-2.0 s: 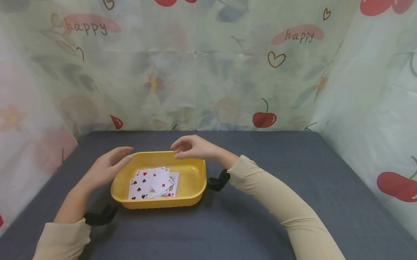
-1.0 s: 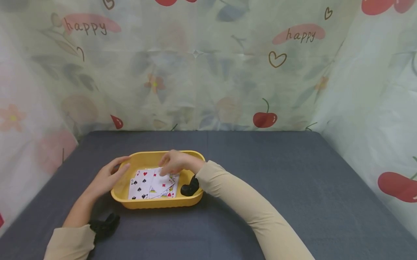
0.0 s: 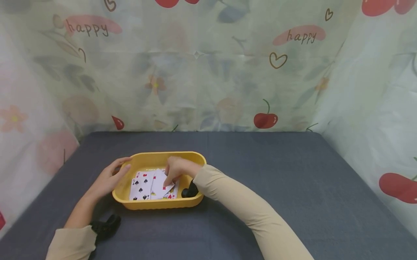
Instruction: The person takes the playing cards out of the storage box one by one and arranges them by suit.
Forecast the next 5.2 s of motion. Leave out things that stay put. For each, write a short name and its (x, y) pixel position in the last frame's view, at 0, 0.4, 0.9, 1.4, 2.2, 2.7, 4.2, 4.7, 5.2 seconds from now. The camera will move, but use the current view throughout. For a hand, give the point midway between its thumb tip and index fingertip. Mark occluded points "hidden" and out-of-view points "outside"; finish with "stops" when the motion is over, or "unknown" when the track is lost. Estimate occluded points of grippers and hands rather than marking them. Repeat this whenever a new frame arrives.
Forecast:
two of diamonds playing card: (162, 184) (165, 173) (186, 153) (213, 144) (216, 153) stops
right hand: (168, 178) (173, 169) (194, 150) (218, 143) (223, 151) (225, 152) (154, 161) (149, 174) (152, 180)

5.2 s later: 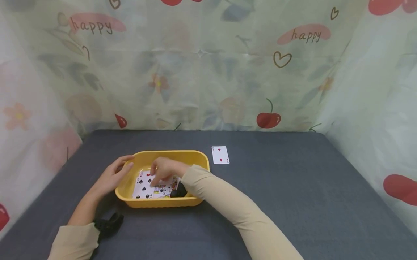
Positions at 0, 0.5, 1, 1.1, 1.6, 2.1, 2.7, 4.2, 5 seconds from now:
five of spades playing card: (144, 188) (143, 186) (155, 172) (160, 169) (193, 154) (226, 144) (241, 151) (241, 156) (241, 156)
right hand: (155, 178) (155, 175) (163, 160) (168, 157) (198, 142) (229, 134) (245, 141) (237, 140) (175, 152)

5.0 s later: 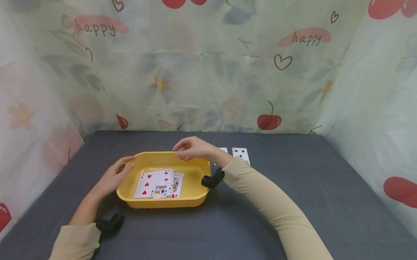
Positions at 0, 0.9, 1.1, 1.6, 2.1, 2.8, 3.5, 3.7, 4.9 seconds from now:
three of hearts playing card: (147, 184) (147, 184) (147, 184) (146, 188) (148, 178) (181, 155) (223, 147) (237, 148) (262, 156)
right hand: (176, 153) (161, 173) (160, 175) (158, 179) (159, 166) (189, 145) (229, 137) (240, 138) (266, 146)

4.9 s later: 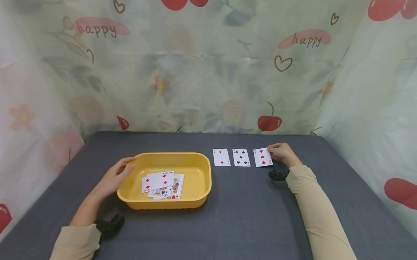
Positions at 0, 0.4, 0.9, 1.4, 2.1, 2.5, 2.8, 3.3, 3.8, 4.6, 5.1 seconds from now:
four of diamonds playing card: (158, 181) (158, 181) (158, 181) (158, 181) (158, 181) (158, 181) (158, 182) (157, 185) (159, 182) (184, 156) (211, 152)
right hand: (266, 148) (266, 149) (251, 144) (208, 146) (166, 163) (160, 172) (160, 176) (162, 180) (164, 172) (190, 151) (216, 148)

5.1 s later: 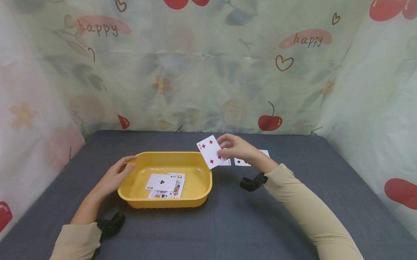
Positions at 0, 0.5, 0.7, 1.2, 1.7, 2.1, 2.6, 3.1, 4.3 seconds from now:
four of diamonds playing card: (212, 152) (226, 165) (226, 173) (224, 178) stops
right hand: (217, 148) (229, 160) (230, 168) (227, 174) (228, 175) (224, 169) (201, 157) (176, 158) (167, 178)

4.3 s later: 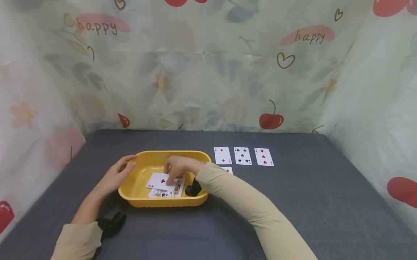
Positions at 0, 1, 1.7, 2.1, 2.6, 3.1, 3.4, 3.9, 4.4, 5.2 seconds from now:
ace of clubs playing card: (163, 181) (165, 174) (191, 157) (213, 153) (244, 148) (272, 148) (282, 154) (282, 157) stops
right hand: (168, 177) (172, 168) (197, 153) (218, 150) (250, 146) (277, 148) (285, 152) (288, 154) (258, 147) (193, 150)

